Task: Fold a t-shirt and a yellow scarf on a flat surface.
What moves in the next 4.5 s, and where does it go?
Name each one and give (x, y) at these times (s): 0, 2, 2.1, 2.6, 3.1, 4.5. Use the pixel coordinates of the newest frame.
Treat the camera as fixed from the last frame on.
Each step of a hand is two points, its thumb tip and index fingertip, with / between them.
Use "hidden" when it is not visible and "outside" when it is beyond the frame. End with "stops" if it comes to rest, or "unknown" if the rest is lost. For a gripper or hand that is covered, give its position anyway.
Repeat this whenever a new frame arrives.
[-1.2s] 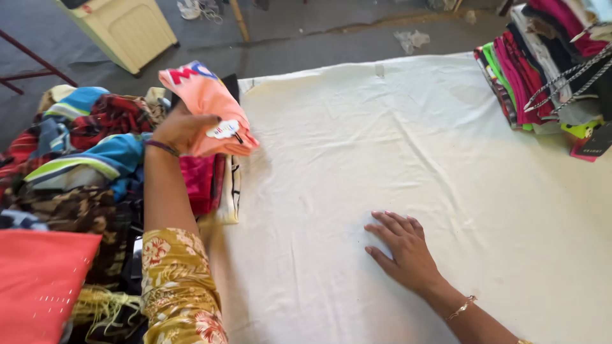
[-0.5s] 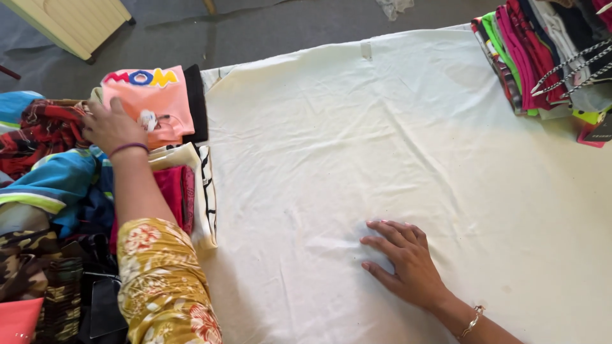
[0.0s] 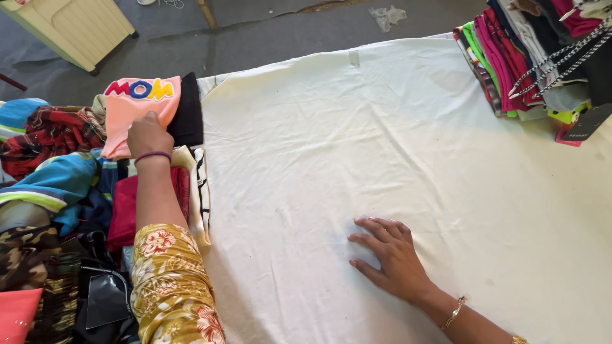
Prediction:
folded peach MOM t-shirt: (140, 111) (158, 121) stops
coral long-sleeve t-shirt: (17, 316) outside outside (413, 275) (388, 253) (382, 244)
left hand: (158, 128)/(155, 122) outside outside (321, 174)/(317, 170) (281, 209)/(278, 200) (400, 220)/(407, 201)
right hand: (353, 262)/(352, 241) (375, 260)/(372, 242) (375, 255)/(373, 240) (412, 217)/(393, 209) (398, 250)/(381, 228) (416, 288)/(421, 197)

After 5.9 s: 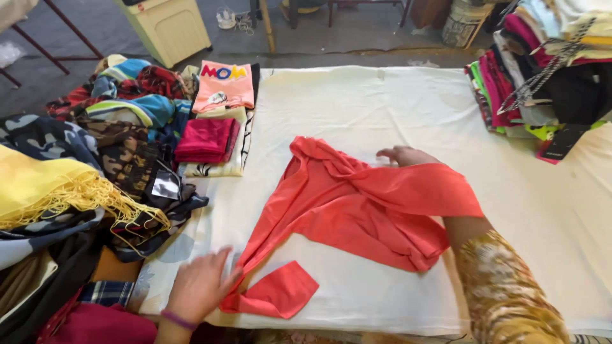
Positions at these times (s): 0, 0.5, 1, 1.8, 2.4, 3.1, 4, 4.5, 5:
coral long-sleeve t-shirt: (349, 210) (340, 204) (331, 208) (342, 203) (348, 189) (340, 181) (347, 199) (338, 197) (336, 199)
left hand: (242, 268)/(233, 246) (270, 184)/(270, 176) (284, 142)/(286, 137) (265, 124)/(263, 124) (284, 137)/(274, 126) (260, 219)/(239, 200) (249, 254)/(242, 249) (234, 204)/(231, 202) (239, 212)/(241, 208)
right hand: (389, 173)/(379, 154) (414, 123)/(407, 116) (380, 227)/(384, 202) (432, 195)/(428, 193) (424, 137)/(424, 133) (425, 216)/(432, 216) (467, 227)/(472, 204) (427, 144)/(440, 141) (412, 140)/(425, 125)

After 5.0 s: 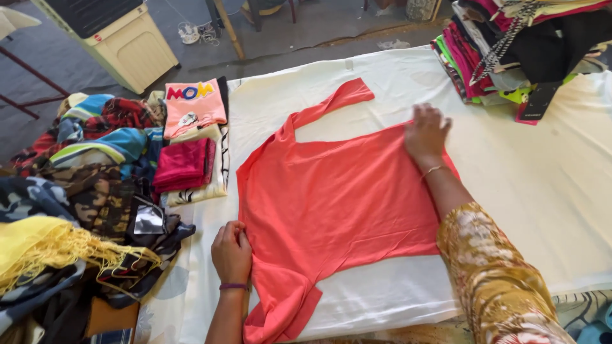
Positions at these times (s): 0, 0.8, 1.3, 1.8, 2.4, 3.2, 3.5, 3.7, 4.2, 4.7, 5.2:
coral long-sleeve t-shirt: (337, 201) (350, 199) (335, 203) (344, 200) (345, 198) (345, 198) (343, 203) (350, 203) (352, 198) stops
left hand: (241, 231)/(242, 227) (245, 187)/(242, 182) (232, 152)/(230, 152) (287, 140)/(287, 140) (281, 204)/(268, 182) (286, 253)/(277, 249) (300, 298)/(300, 289) (312, 278)/(312, 261) (305, 188)/(287, 167) (330, 189)/(318, 166) (296, 179)/(272, 161)
right hand: (403, 126)/(413, 110) (406, 151)/(420, 133) (401, 157)/(412, 137) (401, 157)/(412, 137) (400, 155)/(409, 134) (401, 157)/(410, 136) (400, 159)/(410, 138) (388, 163)/(398, 138) (390, 166)/(400, 142) (354, 193)/(361, 161) (394, 163)/(410, 138)

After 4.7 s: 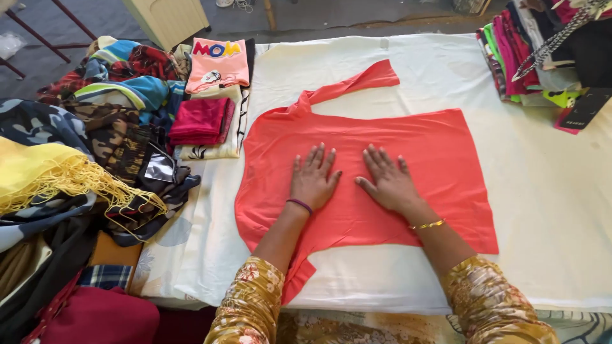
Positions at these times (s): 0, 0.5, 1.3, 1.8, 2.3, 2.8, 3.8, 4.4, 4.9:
coral long-sleeve t-shirt: (356, 180) (356, 180) (356, 180) (356, 180) (356, 180) (360, 188) (355, 162) stops
left hand: (337, 171)/(328, 146) (304, 156)/(283, 135) (301, 157)/(277, 136) (338, 181)/(330, 151) (314, 171)/(306, 149) (267, 289)/(259, 266) (242, 139)/(242, 126) (279, 169)/(286, 150) (284, 160)/(279, 140)
right hand: (361, 179)/(373, 147) (407, 154)/(428, 131) (390, 159)/(408, 133) (340, 207)/(340, 172) (321, 263)/(317, 244) (339, 240)/(328, 235) (455, 172)/(454, 171) (463, 187)/(463, 186) (457, 183)/(453, 176)

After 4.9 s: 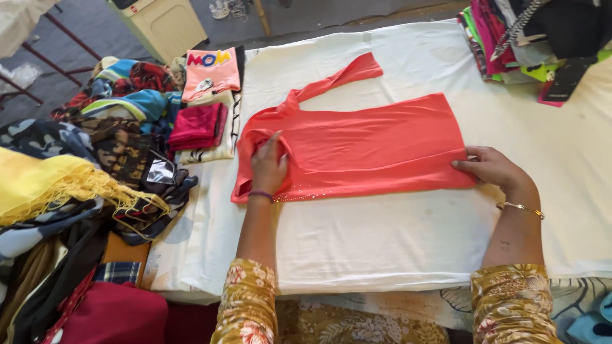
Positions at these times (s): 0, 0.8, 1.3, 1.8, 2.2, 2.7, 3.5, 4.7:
left hand: (283, 154)/(277, 134) (253, 171)/(251, 171) (248, 181)/(237, 193) (245, 185)/(239, 184) (343, 197)/(342, 170) (232, 165)/(225, 160) (287, 171)/(280, 155) (248, 189)/(251, 184)
right hand: (455, 164)/(451, 158) (463, 171)/(465, 168) (465, 165)/(474, 164) (465, 165)/(478, 153) (360, 203)/(356, 171) (408, 158)/(409, 141) (416, 146)/(412, 141) (425, 156)/(438, 129)

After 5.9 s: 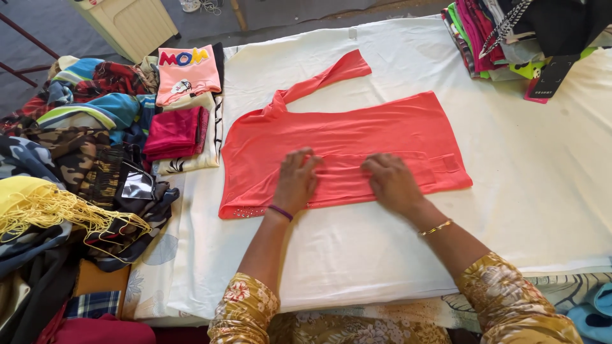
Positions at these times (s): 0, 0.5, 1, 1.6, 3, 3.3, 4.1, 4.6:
coral long-sleeve t-shirt: (342, 158) (342, 158) (342, 158) (342, 158) (327, 170) stops
left hand: (314, 176)/(317, 157) (334, 192)/(317, 154) (318, 183)/(304, 151) (267, 147)/(267, 140) (300, 166)/(303, 157) (299, 166)/(303, 159) (296, 167)/(303, 155) (246, 130)/(245, 127)
right hand: (375, 176)/(368, 162) (361, 194)/(357, 164) (373, 177)/(383, 143) (346, 137)/(348, 115) (434, 134)/(429, 134) (442, 128)/(440, 122) (428, 150)/(429, 135) (382, 163)/(387, 136)

